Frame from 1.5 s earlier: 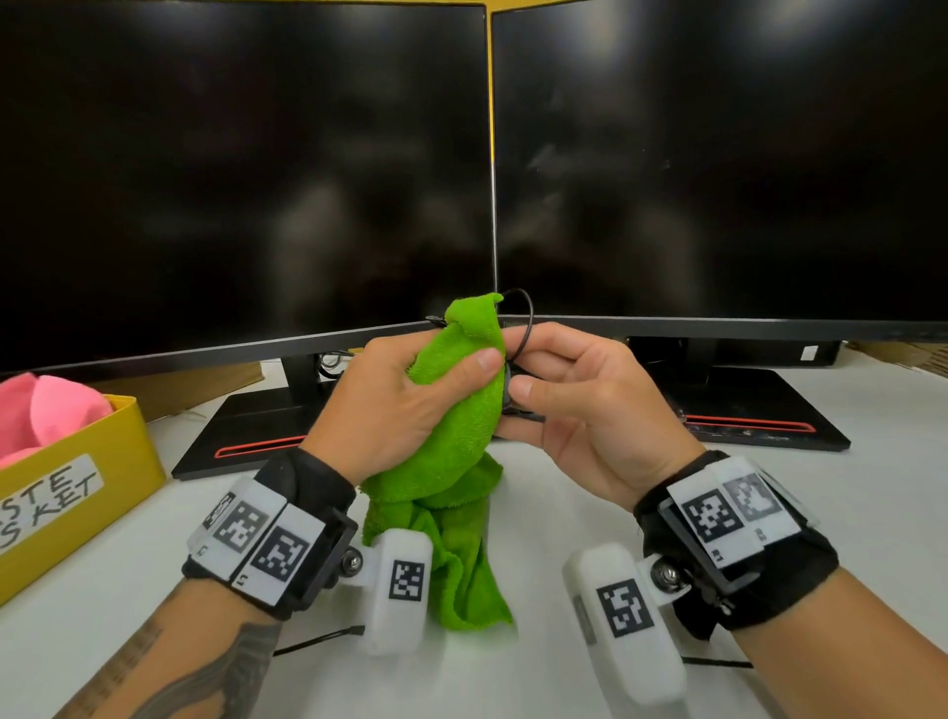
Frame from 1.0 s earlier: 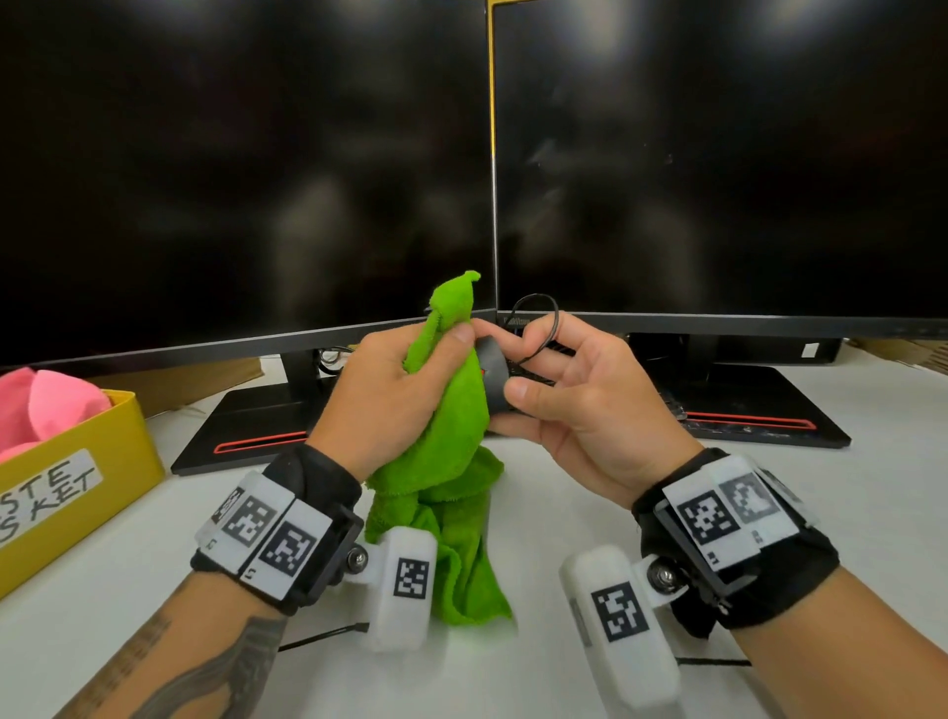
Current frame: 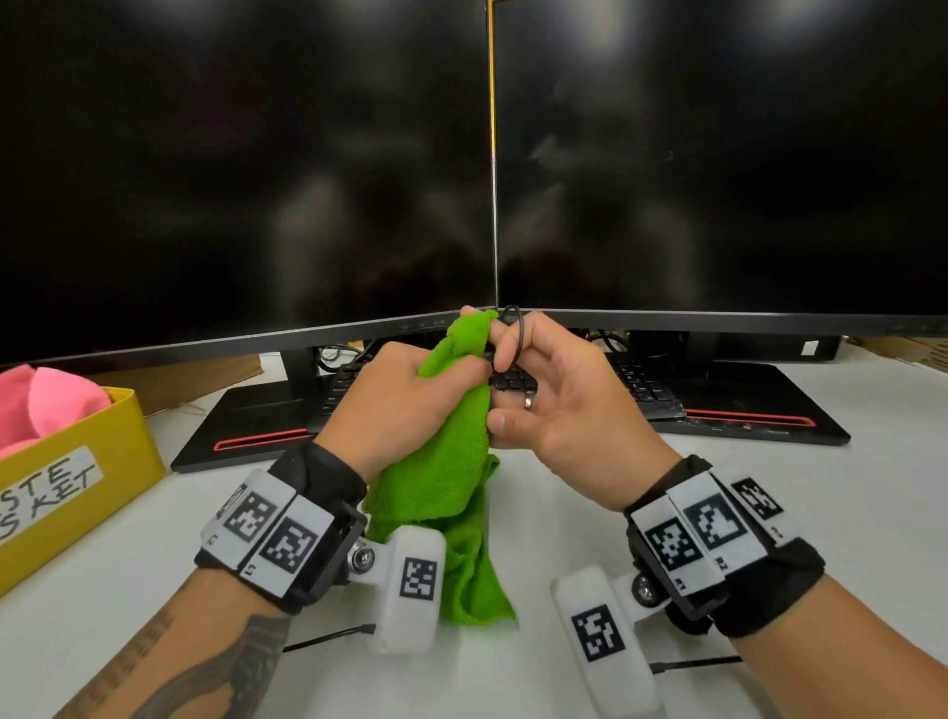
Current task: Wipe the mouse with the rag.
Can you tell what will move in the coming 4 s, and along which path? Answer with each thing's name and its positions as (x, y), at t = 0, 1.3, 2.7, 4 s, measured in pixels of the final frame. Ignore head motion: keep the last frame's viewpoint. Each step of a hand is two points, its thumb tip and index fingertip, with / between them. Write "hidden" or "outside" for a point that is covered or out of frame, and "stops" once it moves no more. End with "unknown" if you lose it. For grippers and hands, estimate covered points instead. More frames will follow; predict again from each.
green rag: (444, 467) (456, 467) (450, 470) (464, 479)
black wired mouse: hidden (502, 357) (493, 375) (494, 361)
left hand: (490, 361)/(456, 408) (523, 380)/(528, 307) (492, 345)/(491, 321) (480, 338)/(511, 376)
right hand: (492, 422)/(505, 375) (533, 347)/(513, 313) (500, 383)/(500, 339) (499, 386)/(479, 364)

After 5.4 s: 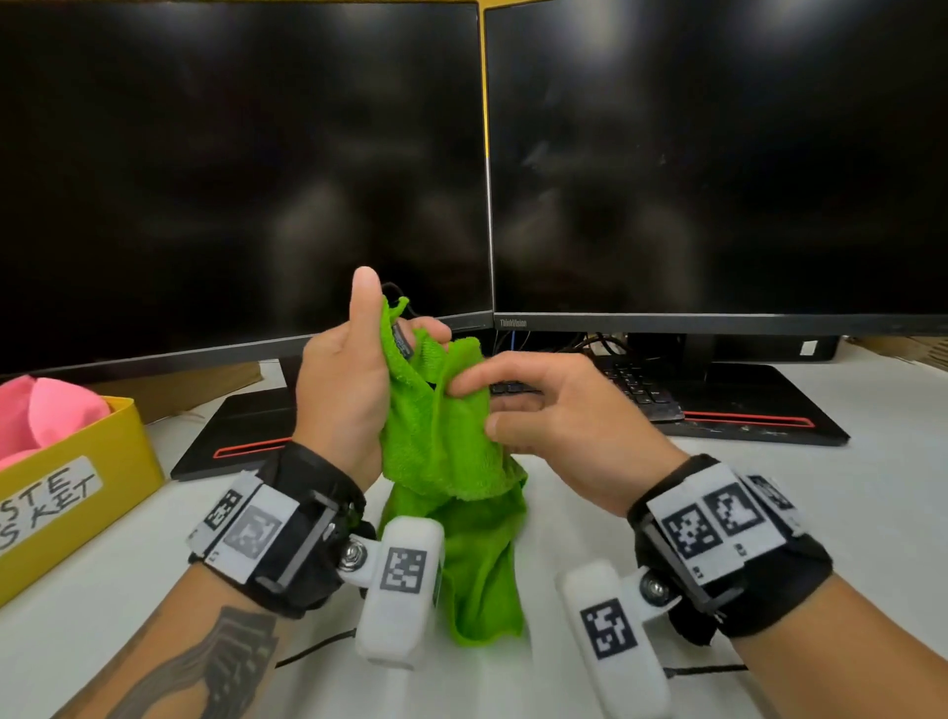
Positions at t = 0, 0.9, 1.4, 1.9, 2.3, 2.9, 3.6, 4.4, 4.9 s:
green rag: (453, 463) (491, 467) (516, 442) (499, 435) (498, 483) (488, 489) (491, 482) (486, 435) (484, 406)
black wired mouse: (403, 340) (459, 351) (496, 325) (472, 325) (478, 329) (479, 342) (494, 329) hidden hidden
left hand: (367, 269)/(439, 344) (484, 356)/(470, 358) (503, 391)/(497, 342) (499, 394)/(503, 329) (493, 343)/(515, 326) (473, 353)/(467, 351) (463, 353)/(492, 317) (496, 362)/(495, 328) (487, 351)/(474, 315)
right hand: (494, 431)/(459, 395) (485, 406)/(481, 354) (545, 351)/(532, 342) (507, 383)/(513, 342) (512, 356)/(508, 355) (504, 391)/(483, 365) (522, 351)/(502, 314) (506, 333)/(485, 369) (508, 352)/(485, 359)

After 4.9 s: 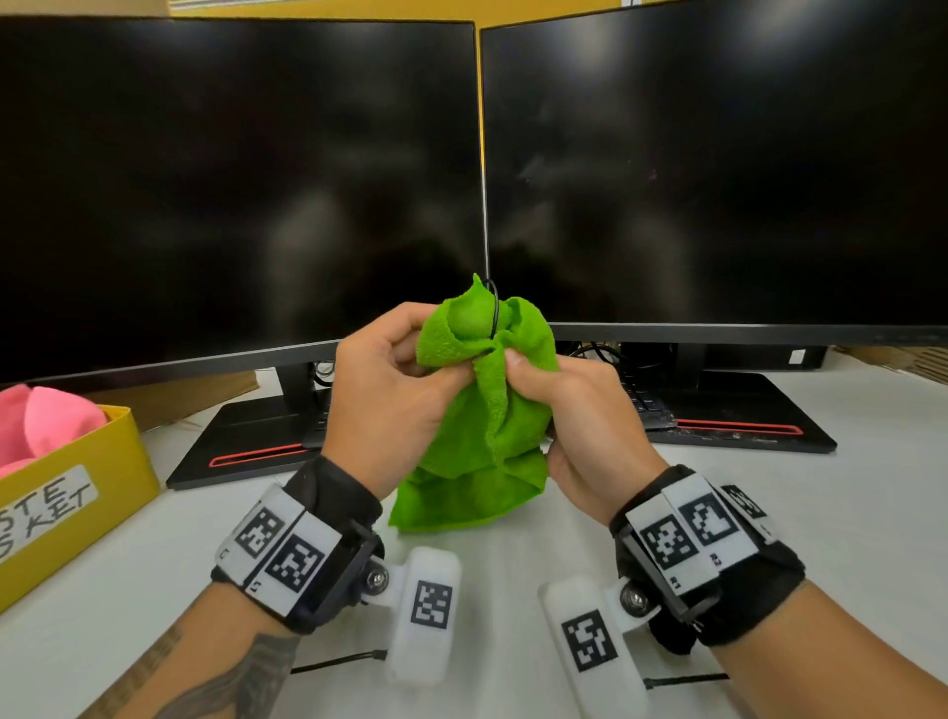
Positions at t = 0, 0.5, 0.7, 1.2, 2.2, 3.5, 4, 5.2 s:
green rag: (481, 415) (483, 410) (480, 417) (483, 418) (507, 426) (480, 421) (465, 410) (454, 418)
black wired mouse: hidden hidden hidden hidden (494, 330) (514, 357) (523, 341) hidden
left hand: (485, 361)/(473, 326) (484, 357)/(471, 324) (484, 363)/(469, 330) (485, 375)/(469, 333) (481, 363)/(501, 335) (502, 408)/(506, 335) (463, 386)/(466, 317) (429, 319)/(465, 317)
right hand: (506, 362)/(483, 368) (512, 363)/(489, 367) (504, 366)/(487, 377) (504, 367)/(487, 380) (525, 377)/(529, 399) (532, 333)/(520, 328) (565, 332)/(549, 291) (465, 430)/(468, 360)

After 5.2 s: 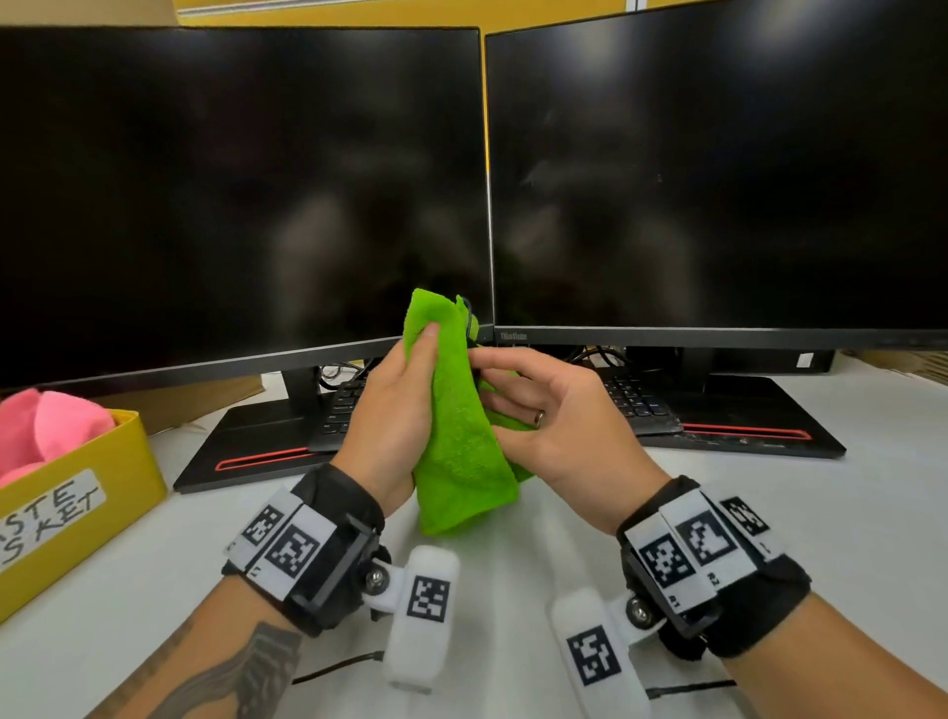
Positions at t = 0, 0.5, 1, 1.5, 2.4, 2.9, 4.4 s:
green rag: (459, 422) (487, 435) (473, 420) (448, 410) (465, 413) (470, 419) (492, 419)
black wired mouse: hidden hidden hidden (487, 359) (516, 361) (529, 370) (524, 358)
left hand: (434, 324)/(470, 322) (507, 373)/(500, 334) (456, 327)/(473, 315) (437, 356)/(444, 335) (480, 389)/(490, 340) (446, 331)/(506, 343) (488, 395)/(465, 335)
right hand: (470, 435)/(473, 364) (478, 424)/(509, 361) (462, 461)/(485, 358) (527, 413)/(506, 329) (527, 397)/(532, 299) (528, 366)/(562, 343) (530, 364)/(519, 357)

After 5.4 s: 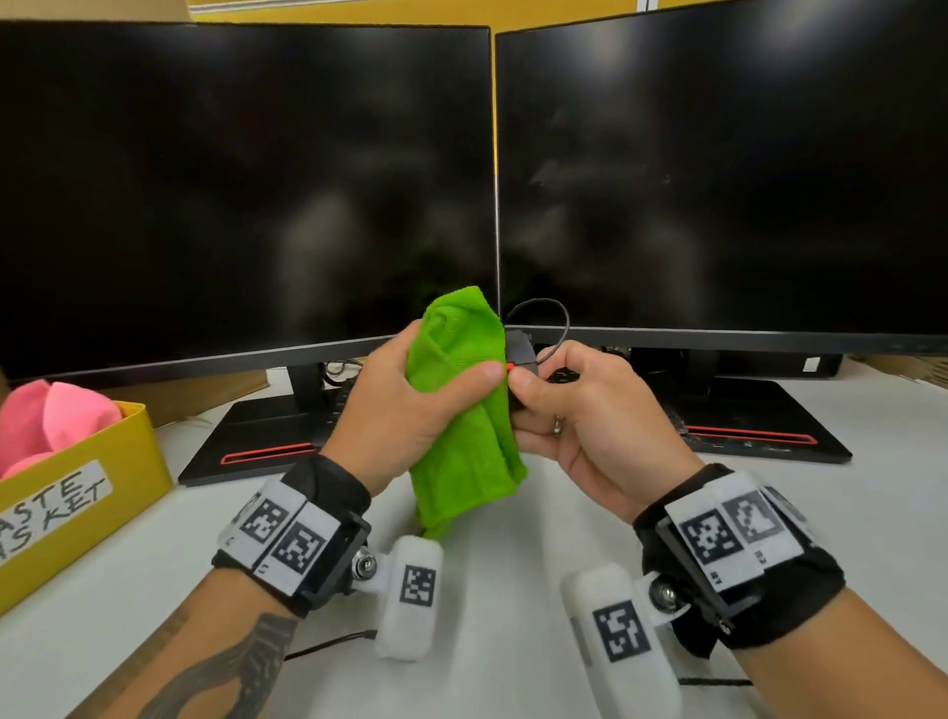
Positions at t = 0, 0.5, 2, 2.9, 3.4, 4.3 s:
green rag: (462, 411) (479, 450) (487, 443) (467, 415) (452, 400) (458, 403)
black wired mouse: (518, 356) hidden (519, 380) hidden hidden (488, 358)
left hand: (499, 369)/(478, 341) (503, 363)/(504, 354) (498, 358)/(515, 330) (475, 329)/(458, 325) (477, 333)/(448, 325) (445, 307)/(477, 336)
right hand: (506, 382)/(535, 376) (516, 404)/(508, 387) (526, 371)/(530, 366) (488, 424)/(477, 340) (472, 443)/(479, 369) (474, 422)/(485, 367)

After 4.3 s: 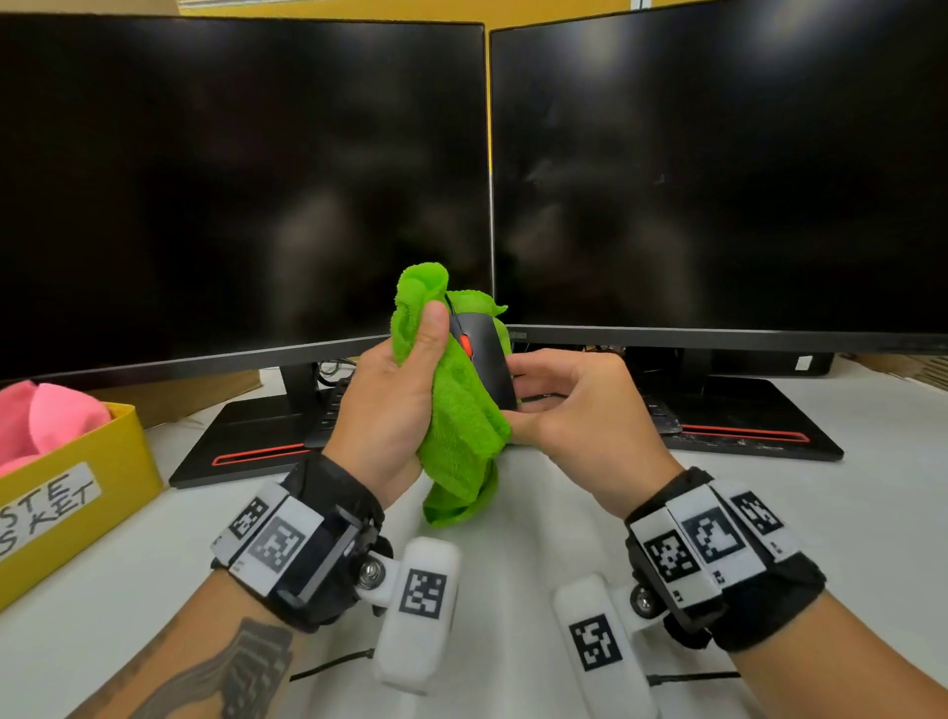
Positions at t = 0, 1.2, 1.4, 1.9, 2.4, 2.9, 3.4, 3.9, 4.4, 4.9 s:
green rag: (453, 403) (483, 417) (483, 413) (456, 393) (499, 409) (491, 402) (475, 436) (492, 408) (470, 443) (403, 396)
black wired mouse: (483, 357) (536, 311) (548, 325) (555, 356) (540, 334) (530, 337) (521, 341) (517, 347) (514, 354) (498, 340)
left hand: (440, 306)/(472, 335) (501, 406)/(509, 358) (493, 402)/(496, 358) (437, 331)/(462, 315) (507, 440)/(483, 302) (448, 320)/(458, 314) (459, 348)/(458, 296) (438, 318)/(453, 313) (468, 403)/(457, 324) (376, 326)/(378, 306)
right hand: (469, 422)/(480, 367) (530, 363)/(504, 317) (536, 361)/(510, 326) (599, 358)/(515, 319) (572, 362)/(500, 317) (522, 379)/(474, 370) (555, 354)/(502, 312) (515, 403)/(490, 344) (540, 359)/(500, 345) (519, 355)/(495, 328)

